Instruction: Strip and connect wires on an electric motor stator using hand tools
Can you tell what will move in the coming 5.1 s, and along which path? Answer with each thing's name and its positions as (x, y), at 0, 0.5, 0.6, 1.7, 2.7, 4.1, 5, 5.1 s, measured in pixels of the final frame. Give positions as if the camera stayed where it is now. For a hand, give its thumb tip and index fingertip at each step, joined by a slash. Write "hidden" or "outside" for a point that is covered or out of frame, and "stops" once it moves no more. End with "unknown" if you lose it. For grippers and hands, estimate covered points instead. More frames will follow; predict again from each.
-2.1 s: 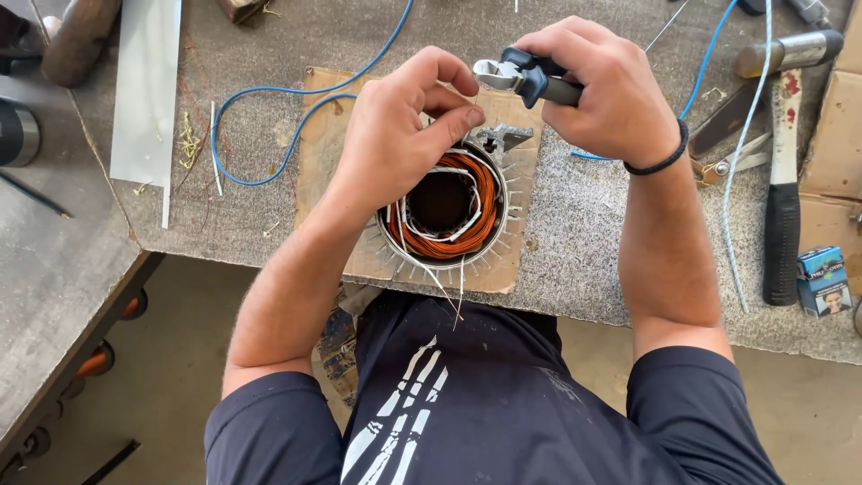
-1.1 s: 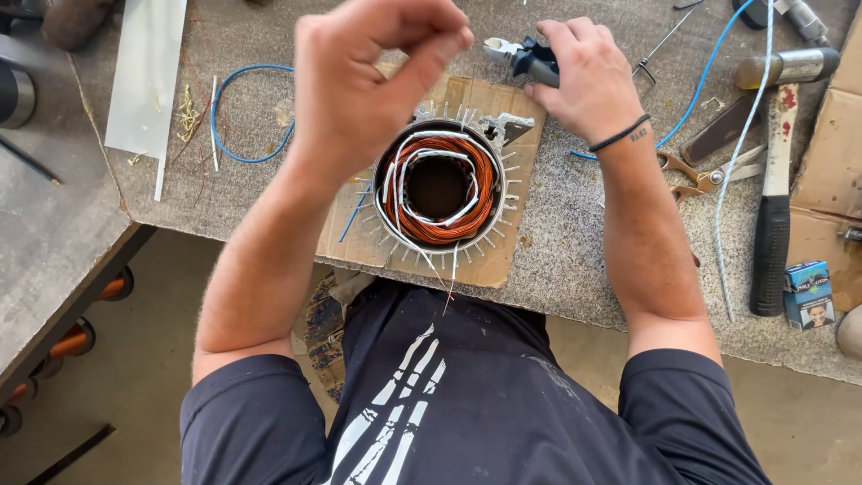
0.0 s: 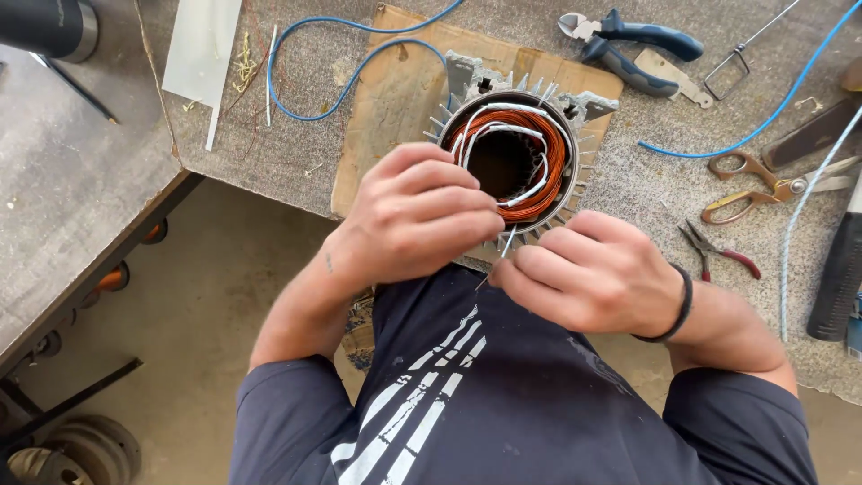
long blue insulated wire: (290, 32) (290, 32) (290, 32) (290, 32) (290, 32) (518, 42) (498, 39) (496, 24)
left hand: (494, 226)/(495, 227) (436, 129)/(426, 116) (447, 142)/(439, 119) (246, 64)/(291, 2) (429, 92)/(443, 61) (524, 11)/(524, 7) outside/(507, 18) outside/(506, 3)
right hand: (492, 266)/(529, 277) (509, 265)/(510, 258) (517, 250)/(526, 244) (690, 206)/(717, 145) (568, 126)/(561, 90) outside (611, 54)/outside (585, 84)/(595, 47)

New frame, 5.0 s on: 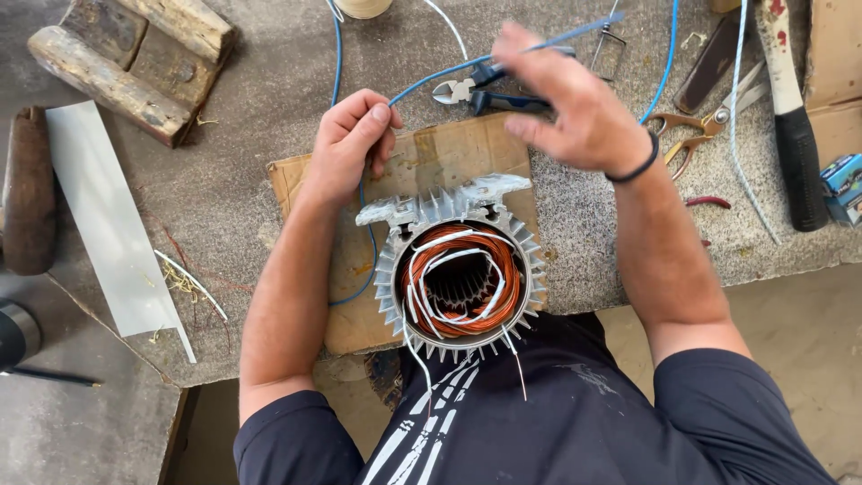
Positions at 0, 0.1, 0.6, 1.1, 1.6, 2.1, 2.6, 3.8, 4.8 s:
blue-handled diagonal cutting pliers: (496, 86) (496, 86) (558, 57) (478, 61) (483, 63) (476, 70) (459, 81) (420, 163) (420, 163)
long blue insulated wire: (391, 104) (381, 94) (342, 57) (446, 21) (461, 51) (457, 56) (447, 70) (427, 63) (385, 15)
left hand: (386, 108)/(394, 127) (371, 101)/(386, 118) (304, 89)/(336, 101) (426, 40)/(445, 62) (449, 58)/(470, 75) (451, 61)/(468, 89) (483, 93)/(480, 65) outside (338, 86)/(392, 91)
right hand: (507, 122)/(498, 51) (497, 142)/(487, 106) (588, 78)/(555, 39) (484, 82)/(476, 46) (486, 91)/(469, 19) (481, 95)/(457, 28) (462, 88)/(441, 63) (422, 15)/(418, 35) outside

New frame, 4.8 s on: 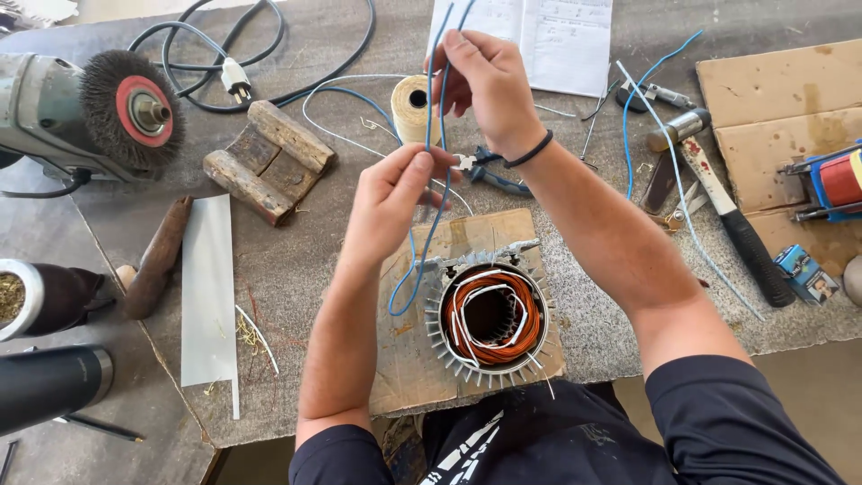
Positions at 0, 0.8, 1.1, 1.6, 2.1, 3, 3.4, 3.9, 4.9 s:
blue-handled diagonal cutting pliers: (496, 171) (496, 171) (496, 171) (496, 171) (496, 171) (496, 171) (496, 171) (462, 176) (399, 210)
long blue insulated wire: (438, 145) (425, 145) (453, 152) (462, 149) (454, 152) (442, 143) (370, 124) (361, 135) (384, 137)
left hand: (429, 157)/(455, 164) (431, 155)/(448, 148) (455, 159)/(472, 175) (459, 170)/(454, 138) (456, 163)/(472, 168) (444, 151)/(447, 179) (372, 130)/(388, 144) (367, 141)/(386, 149) (390, 143)/(406, 156)
right hand: (450, 33)/(434, 70) outside/(437, 45) (527, 25)/(466, 61) (545, 4)/(491, 59) (491, 31)/outside (490, 27)/outside (470, 170)/(464, 130) (483, 179)/(469, 160) (440, 202)/(426, 198)

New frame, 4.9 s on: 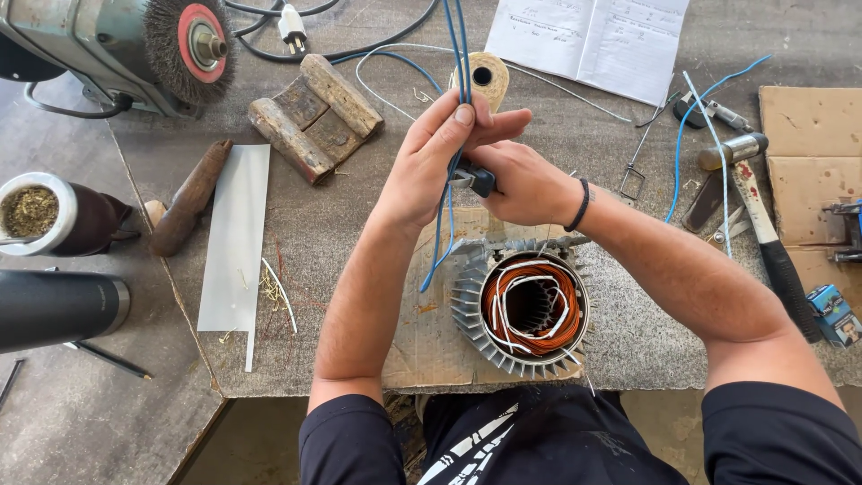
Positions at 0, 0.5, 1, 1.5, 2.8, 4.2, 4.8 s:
blue-handled diagonal cutting pliers: (474, 179) (475, 185) (483, 177) (510, 173) (522, 171) stops
long blue insulated wire: (466, 102) (476, 112) (480, 105) (467, 98) (503, 167) (497, 114) (545, 195)
length of blue insulated wire: hidden hidden hidden (452, 227) (635, 112) (647, 103) (653, 84)
left hand: (471, 110)/(484, 126) (480, 119)/(499, 140) (480, 113)/(495, 130) (468, 104)/(479, 125) (507, 181)/(506, 207) (501, 124)/(510, 139) (542, 200)/(545, 223)
right hand: (491, 184)/(478, 178) (481, 190)/(473, 179) (484, 186)/(480, 172) (511, 188)/(515, 161) (639, 119)/(632, 105) (659, 98)/(650, 96) (659, 228)/(634, 198)

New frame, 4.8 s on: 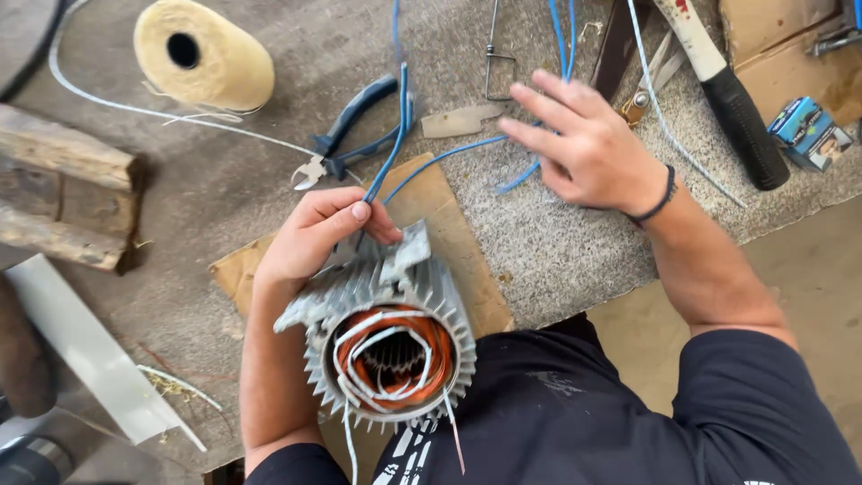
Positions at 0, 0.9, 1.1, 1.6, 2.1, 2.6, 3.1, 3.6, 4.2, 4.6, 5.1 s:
long blue insulated wire: (373, 193) (387, 174) (383, 174) (369, 167) (368, 192) (360, 166) (376, 179) stops
kinked blue insulated wire: (571, 47) (445, 88) (438, 92) (451, 47) (518, 133) (497, 88) (472, 80) (472, 76) (461, 101) (456, 115) (457, 105)
left hand: (370, 207)/(392, 226) (383, 186)/(396, 208) (383, 190)/(389, 212) (365, 183)/(374, 207) (355, 208)/(361, 234) (355, 183)/(373, 202) (365, 199)/(374, 217) (361, 195)/(374, 215) (369, 195)/(368, 215) (371, 194)/(365, 219) (369, 191)/(375, 209)
right hand: (550, 146)/(501, 125) (372, 180)/(394, 181) (370, 172)/(397, 157) (404, 116)/(393, 124) (477, 128)/(500, 104) (486, 38)/(465, 52) (434, 53)/(446, 62) (429, 63)/(448, 58) (430, 98)/(432, 88) (433, 108)/(442, 104) (429, 103)/(441, 91)

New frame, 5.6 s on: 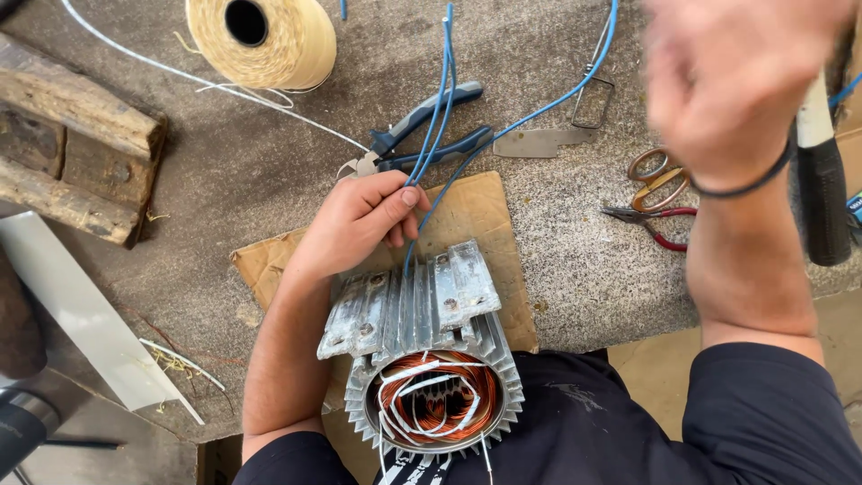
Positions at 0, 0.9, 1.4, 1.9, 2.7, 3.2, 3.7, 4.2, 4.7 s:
blue-handled diagonal cutting pliers: (415, 141) (415, 141) (415, 141) (415, 141) (415, 141) (415, 141) (625, 117) (608, 151) (597, 148)
long blue insulated wire: (416, 172) (441, 188) (429, 182) (439, 194) (437, 190) (422, 200) (423, 204) stops
kinked blue insulated wire: (843, 94) hidden hidden hidden outside stops
length of blue insulated wire: (582, 84) (560, 112) (548, 150) (555, 109) (574, 79) (559, 85) (574, 71) (571, 87) (566, 89)
left hand: (415, 192)/(423, 216) (431, 211)/(435, 230) (428, 202)/(446, 206) (429, 217)/(443, 226) (429, 212)/(439, 225) (419, 223)/(429, 234) (417, 230)/(425, 241) stops
right hand: (618, 52)/(595, 49) (557, 102)/(568, 102) (548, 149)/(553, 141) (543, 108)/(547, 90) (649, 233)/(666, 185) (466, 169)/(446, 94) (632, 167)/(628, 150) (613, 217)/(595, 142) (601, 210)/(587, 123)

